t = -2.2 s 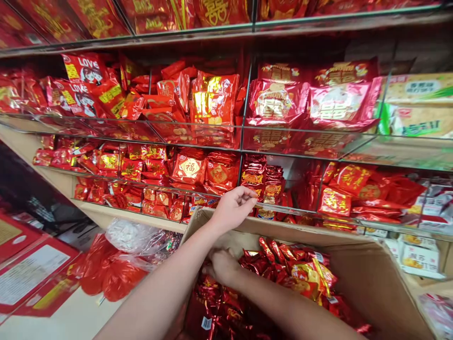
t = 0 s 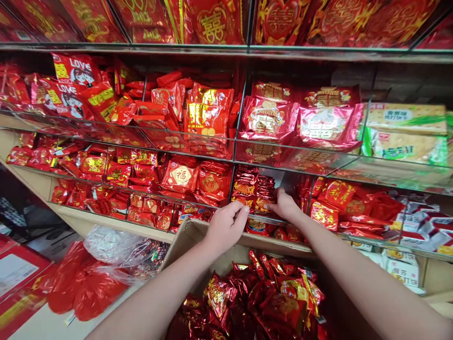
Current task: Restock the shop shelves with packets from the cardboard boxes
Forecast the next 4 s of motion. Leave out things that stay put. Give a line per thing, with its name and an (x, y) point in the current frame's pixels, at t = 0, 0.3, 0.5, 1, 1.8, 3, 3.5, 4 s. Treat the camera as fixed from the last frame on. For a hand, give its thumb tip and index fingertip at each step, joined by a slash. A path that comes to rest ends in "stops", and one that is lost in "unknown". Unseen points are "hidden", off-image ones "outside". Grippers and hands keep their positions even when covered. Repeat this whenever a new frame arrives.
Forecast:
small dark red and gold foil packet: hidden hidden hidden hidden (251, 229) (262, 209) (264, 214) (264, 214)
left hand: (247, 209)/(247, 220) (247, 210)/(247, 221) (245, 207)/(244, 218) (245, 207)/(244, 217) (234, 201)/(235, 214) (247, 209)/(247, 215) stops
right hand: (266, 207)/(273, 194) (266, 197)/(275, 192) (257, 236)/(259, 236) (206, 302)/(207, 285) (266, 211)/(268, 227) (270, 208)/(276, 197) (270, 199)/(276, 195) outside/(194, 333)

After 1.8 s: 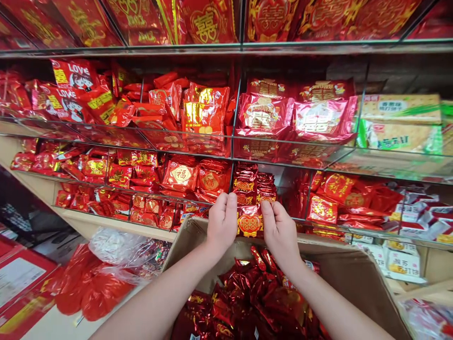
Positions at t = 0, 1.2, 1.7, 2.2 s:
small dark red and gold foil packet: (249, 222) (262, 204) (264, 209) (264, 209)
left hand: (233, 196)/(234, 210) (246, 204)/(247, 210) stops
right hand: (265, 205)/(268, 221) (269, 204)/(275, 192) (270, 194)/(275, 190) outside/(199, 326)

